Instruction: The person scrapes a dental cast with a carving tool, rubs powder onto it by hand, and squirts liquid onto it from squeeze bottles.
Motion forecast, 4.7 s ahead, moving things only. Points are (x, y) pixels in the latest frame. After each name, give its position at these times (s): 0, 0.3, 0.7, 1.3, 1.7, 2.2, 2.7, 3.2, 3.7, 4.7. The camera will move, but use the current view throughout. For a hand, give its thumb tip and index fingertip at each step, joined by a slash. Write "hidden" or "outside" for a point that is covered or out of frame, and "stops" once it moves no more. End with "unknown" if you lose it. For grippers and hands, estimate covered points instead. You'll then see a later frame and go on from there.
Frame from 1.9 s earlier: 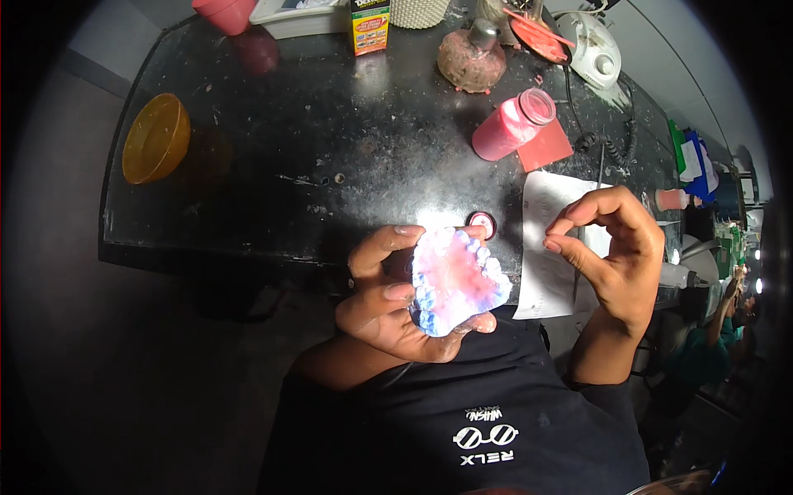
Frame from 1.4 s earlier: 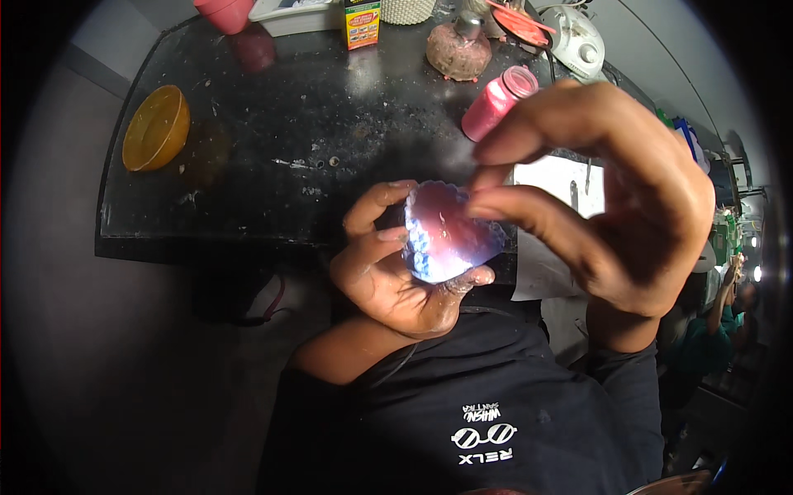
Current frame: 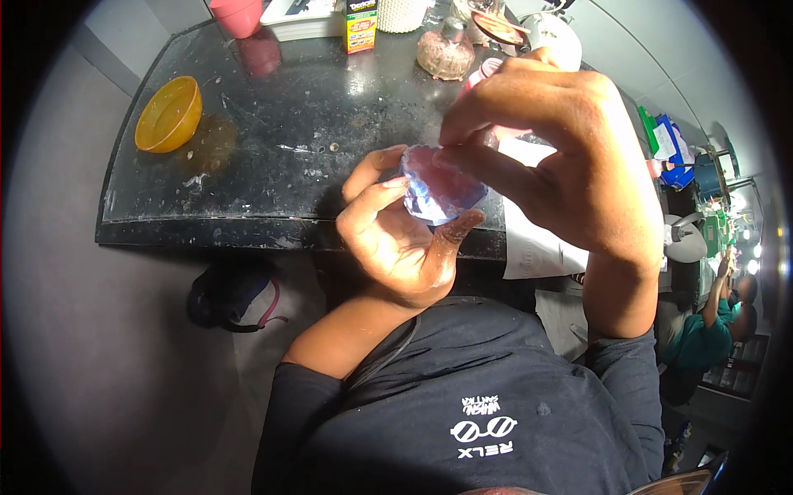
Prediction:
blue dental cast with pink palate: (441, 184) (440, 181) (441, 180) (429, 175) (432, 179) (433, 178) (432, 176) (433, 175) (435, 174) (414, 179)
left hand: (486, 213)/(397, 177) (485, 209)/(401, 178) (484, 206)/(404, 176) (471, 195)/(385, 165) (475, 201)/(388, 173) (476, 199)/(395, 175) (474, 197)/(394, 171) (475, 197)/(393, 171) (476, 197)/(393, 169) (428, 206)/(359, 139)
right hand: (455, 151)/(454, 127) (503, 182)/(511, 164) (504, 174)/(507, 163) (491, 180)/(489, 174) (471, 177)/(480, 172) (504, 175)/(509, 167) (528, 137)/(538, 133) (460, 138)/(452, 112) (465, 144)/(462, 123) (416, 117)/(433, 92)

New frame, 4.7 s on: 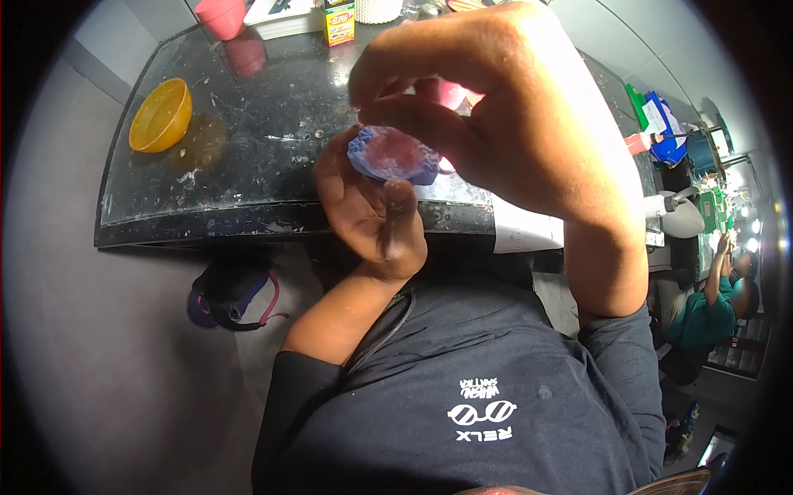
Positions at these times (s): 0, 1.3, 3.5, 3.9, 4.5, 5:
blue dental cast with pink palate: (393, 155) (388, 150) (399, 143) (442, 159) (461, 164) (468, 164)
white squeeze bottle with black nozzle: (653, 205) (653, 205) (672, 190) (672, 171) (699, 179) (672, 277)
left hand: (407, 178)/(340, 123) (396, 165)/(341, 121) (408, 164)/(359, 124) (455, 186)/(395, 132) (484, 193)/(418, 145) (490, 190)/(434, 148)
right hand: (379, 87)/(395, 64) (415, 110)/(437, 87) (673, 206)/(686, 188) (688, 191)/(675, 162) (721, 209)/(707, 170) (656, 263)/(708, 227)

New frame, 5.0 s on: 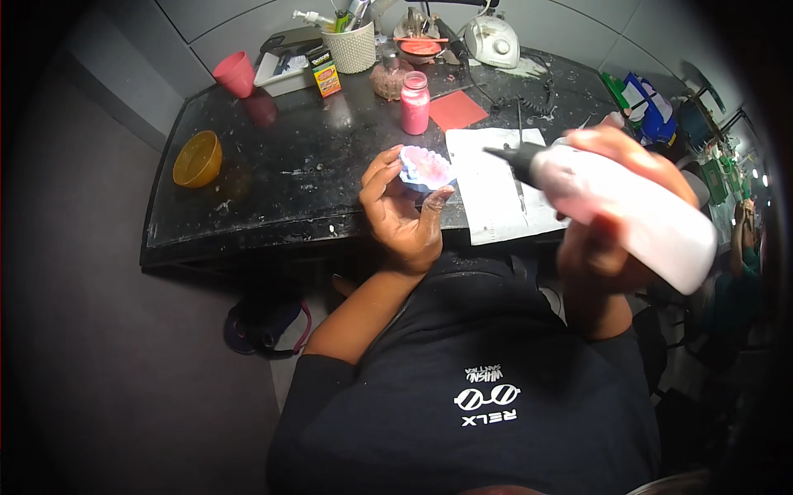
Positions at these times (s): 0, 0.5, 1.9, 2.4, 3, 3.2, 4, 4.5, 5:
white squeeze bottle with black nozzle: (613, 208) (558, 176) (576, 190) (537, 161) (565, 158) (571, 162) (523, 143) (567, 170) (569, 168)
left hand: (451, 188)/(394, 161) (452, 190)/(396, 163) (435, 195)/(382, 164) (428, 189)/(382, 162) (431, 194)/(383, 160) (431, 194)/(383, 161) (440, 195)/(384, 159) (440, 193)/(386, 161) (451, 194)/(390, 158)
right hand: (559, 186)/(606, 134) (564, 207)/(592, 133) (500, 174)/(504, 131) (477, 198)/(523, 117) (485, 156)/(496, 108) (501, 156)/(504, 110) (506, 166)/(531, 97) (528, 168)/(546, 107) (529, 190)/(571, 106)

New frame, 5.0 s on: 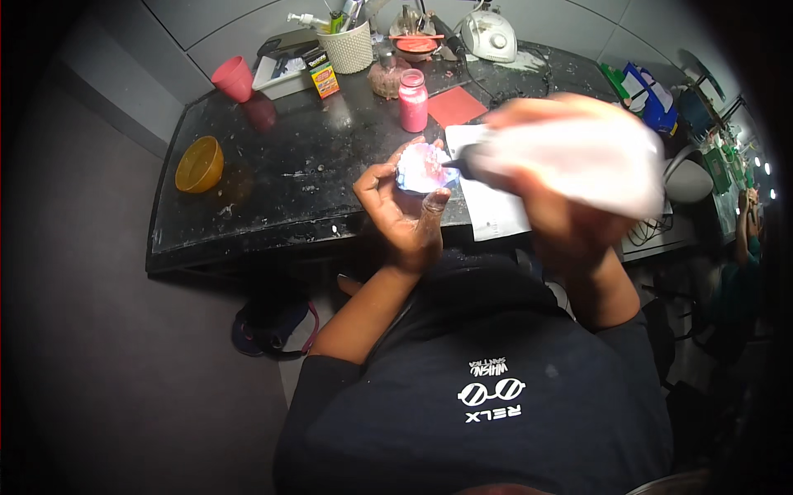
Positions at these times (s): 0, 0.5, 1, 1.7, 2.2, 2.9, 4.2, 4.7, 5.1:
white squeeze bottle with black nozzle: (566, 162) (531, 144) (604, 191) (583, 179) (522, 141) (551, 169) (567, 198) (591, 228) (576, 196)
right hand: (524, 186)/(562, 100) (491, 155)/(517, 94) (516, 180)/(574, 109) (563, 181)/(574, 125) (480, 182)/(529, 114) (473, 166)/(506, 104) (501, 188)/(537, 134) (533, 243)/(585, 149) (525, 190)/(560, 122)

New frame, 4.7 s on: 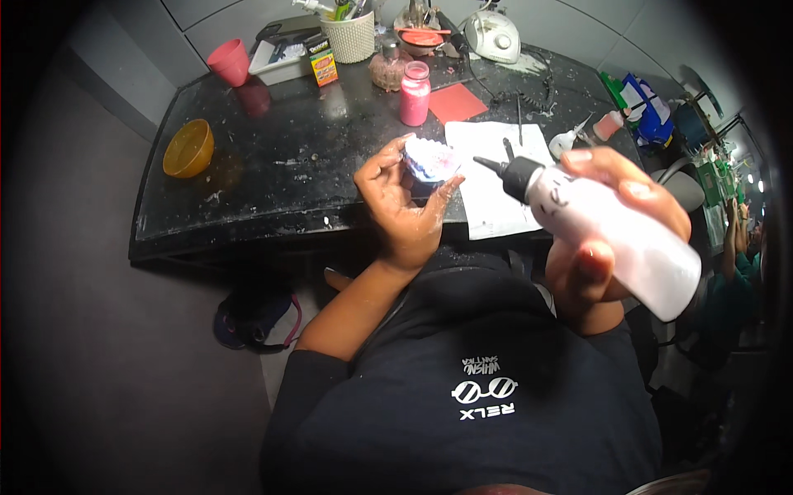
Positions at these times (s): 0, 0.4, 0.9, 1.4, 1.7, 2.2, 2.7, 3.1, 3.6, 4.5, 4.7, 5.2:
blue dental cast with pink palate: (431, 162) (425, 163) (429, 163) (430, 158) (426, 158) (428, 161) (429, 160) (429, 163) (428, 156) (419, 158) (413, 159) (415, 164)
white squeeze bottle with black nozzle: (605, 229) (588, 197) (606, 219) (586, 194) (556, 174) (581, 197) (583, 188) (583, 188) (528, 146) (525, 163) (514, 157) (553, 189)
right hand: (545, 241)/(602, 150) (537, 187)/(575, 122) (543, 213)/(600, 141) (565, 211)/(612, 145) (514, 197)/(565, 125) (526, 184)/(566, 127) (522, 168)/(542, 128) (529, 179)/(574, 114) (508, 160)/(554, 95) (482, 168)/(516, 97) (472, 169)/(500, 110) (494, 183)/(519, 120)

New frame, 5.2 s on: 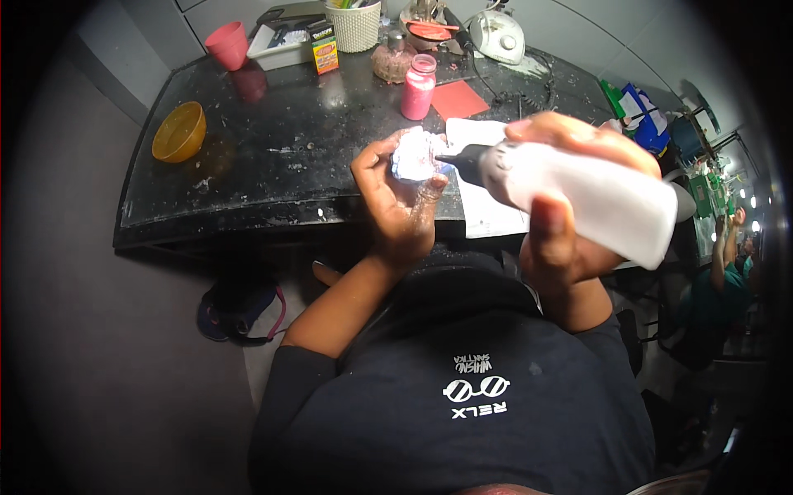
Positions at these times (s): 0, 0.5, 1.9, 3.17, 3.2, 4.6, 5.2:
white squeeze bottle with black nozzle: (570, 194) (619, 131) (539, 138) (588, 180) (569, 163) (530, 149) (537, 129)
left hand: (452, 177)/(392, 137) (423, 167)/(411, 128) (364, 137)/(416, 119) (360, 133)/(425, 117) (360, 133)/(424, 117) (354, 130)/(423, 111) (365, 131)/(428, 121)
right hand: (512, 183)/(541, 121) (618, 133)/(619, 69) (519, 178)/(576, 98) (548, 182)/(560, 123) (521, 175)/(546, 112) (486, 156)/(501, 120) (526, 130)/(524, 107)

